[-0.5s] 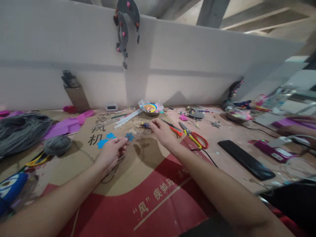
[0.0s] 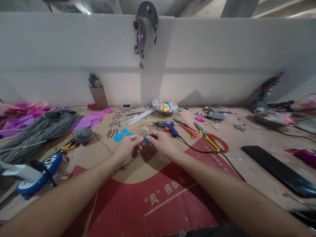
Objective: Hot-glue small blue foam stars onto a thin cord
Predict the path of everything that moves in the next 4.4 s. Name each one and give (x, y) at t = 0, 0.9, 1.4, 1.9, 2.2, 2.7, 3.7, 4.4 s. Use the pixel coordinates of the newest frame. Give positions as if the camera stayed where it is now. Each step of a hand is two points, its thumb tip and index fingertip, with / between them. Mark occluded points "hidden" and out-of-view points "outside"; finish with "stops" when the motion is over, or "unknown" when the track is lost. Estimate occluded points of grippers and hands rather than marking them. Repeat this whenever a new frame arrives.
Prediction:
small blue foam star wrapped in grey yarn: (146, 140) (146, 142) (143, 138) (141, 132) (139, 132) (140, 133) (134, 130) (131, 129)
blue hot glue gun: (168, 126) (168, 126) (168, 126) (168, 126) (168, 126) (168, 126) (162, 122) (149, 124)
thin grey yarn strand: (129, 162) (130, 162) (128, 160) (130, 157) (131, 155) (132, 157) (134, 153) (133, 154)
left hand: (144, 137)/(143, 143) (146, 145)/(146, 145) (142, 138)/(141, 140) (140, 134)/(137, 135) (138, 133)/(135, 135) (136, 133)/(136, 135) (132, 131)/(133, 133) (129, 129)/(132, 131)
right hand: (146, 137)/(146, 141) (146, 140)/(146, 140) (143, 136)/(143, 134) (140, 142)/(144, 135) (139, 145)/(139, 147) (141, 144)/(141, 151) (162, 126)/(163, 126) (151, 134)/(151, 127)

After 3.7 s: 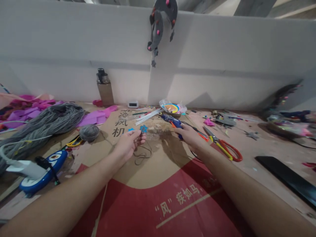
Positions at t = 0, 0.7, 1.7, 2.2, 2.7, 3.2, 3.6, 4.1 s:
small blue foam star wrapped in grey yarn: (144, 130) (141, 129) (140, 126) (143, 127) (150, 130) (150, 131) (151, 132) (153, 134)
blue hot glue gun: (174, 123) (162, 125) (162, 128) (171, 125) (175, 131) stops
thin grey yarn strand: (143, 155) (142, 155) (142, 155) (142, 153) (143, 155) (152, 165) (153, 167) (153, 168)
left hand: (141, 131)/(143, 133) (139, 129)/(141, 131) (139, 128)/(141, 130) (140, 129)/(140, 131) (149, 133)/(146, 135) (150, 135)/(146, 136) (150, 135)/(146, 137) (152, 137)/(149, 139)
right hand: (173, 128)/(174, 127) (164, 136)/(163, 128) (163, 139)/(161, 132) (169, 131)/(170, 129) (149, 142)/(157, 133) (153, 136)/(155, 140) (152, 136)/(151, 143) (151, 138)/(153, 146)

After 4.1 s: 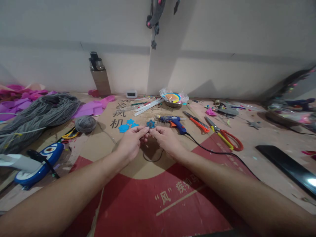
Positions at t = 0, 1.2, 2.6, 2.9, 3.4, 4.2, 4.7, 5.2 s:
small blue foam star wrapped in grey yarn: (151, 124) (147, 123) (138, 120) stops
blue hot glue gun: (175, 122) (175, 122) (170, 113) (163, 118) (161, 120) (159, 121) stops
thin grey yarn strand: (152, 159) (151, 156) (150, 150) stops
left hand: (151, 128)/(148, 130) (147, 125)/(146, 128) (137, 122)/(139, 125) (138, 122)/(140, 125) stops
right hand: (150, 129)/(151, 137) (150, 134)/(149, 139) (168, 122)/(169, 123) (163, 128)/(160, 122) (159, 129)/(155, 122) (159, 131)/(155, 123) (159, 132)/(155, 126) (159, 133)/(154, 126)

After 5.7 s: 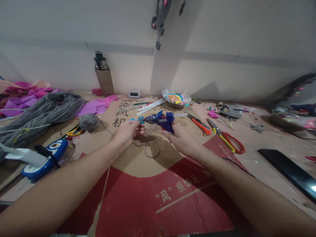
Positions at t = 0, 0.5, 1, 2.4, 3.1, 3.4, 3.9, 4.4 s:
small blue foam star wrapped in grey yarn: (141, 120) (142, 121) (146, 120) (147, 121) (152, 125) (154, 130) (155, 132) (155, 134)
blue hot glue gun: (164, 120) (162, 121) (174, 120) (181, 125) stops
thin grey yarn strand: (151, 149) (151, 149) (151, 147) (147, 135) (150, 136) hidden hidden hidden
left hand: (141, 122)/(141, 125) (143, 123)/(143, 126) (144, 124)/(145, 125) (146, 124)/(146, 125) (151, 127)/(150, 129) (153, 131)/(152, 130) (153, 135)/(153, 134) (153, 134)/(152, 133)
right hand: (162, 129)/(159, 124) (162, 130)/(159, 123) (175, 123)/(180, 124) (154, 130)/(151, 130) (157, 127)/(156, 130) (157, 126)/(157, 129) (157, 128)/(158, 130) (157, 130)/(158, 130)

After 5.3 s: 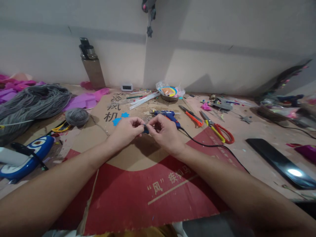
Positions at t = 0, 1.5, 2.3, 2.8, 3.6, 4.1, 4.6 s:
small blue foam star wrapped in grey yarn: (146, 130) (138, 119) (135, 117) stops
blue hot glue gun: (170, 117) (170, 117) (167, 114) (162, 106) (153, 112) stops
left hand: (145, 127)/(145, 128) (138, 117)/(136, 119) (133, 116)/(132, 117) stops
right hand: (148, 125)/(150, 127) (149, 124)/(150, 129) (170, 120)/(172, 120) (160, 117)/(162, 112) (155, 123)/(154, 121) stops

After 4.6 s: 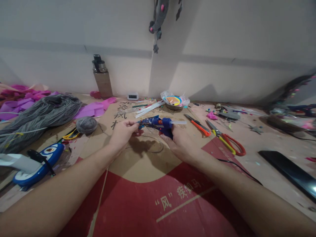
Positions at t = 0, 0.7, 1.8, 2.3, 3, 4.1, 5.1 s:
small blue foam star wrapped in grey yarn: (141, 125) (140, 125) (140, 125) (140, 124) (141, 125) (141, 125) (150, 129)
blue hot glue gun: (162, 124) (162, 124) (162, 124) (165, 122) (163, 124) (163, 124) (177, 127)
thin grey yarn strand: (153, 149) (153, 149) (153, 149) (152, 149) (153, 149) (153, 149) (145, 147)
left hand: (141, 124)/(138, 124) (141, 124)/(138, 125) (140, 124)/(138, 125) (139, 123)/(137, 125) (141, 123)/(138, 125) (142, 124)/(138, 125) (149, 128)/(146, 129)
right hand: (162, 133)/(161, 130) (162, 133)/(160, 128) (161, 132)/(160, 128) (163, 131)/(162, 123) (162, 132)/(161, 125) (161, 133)/(161, 125) (150, 138)/(156, 127)

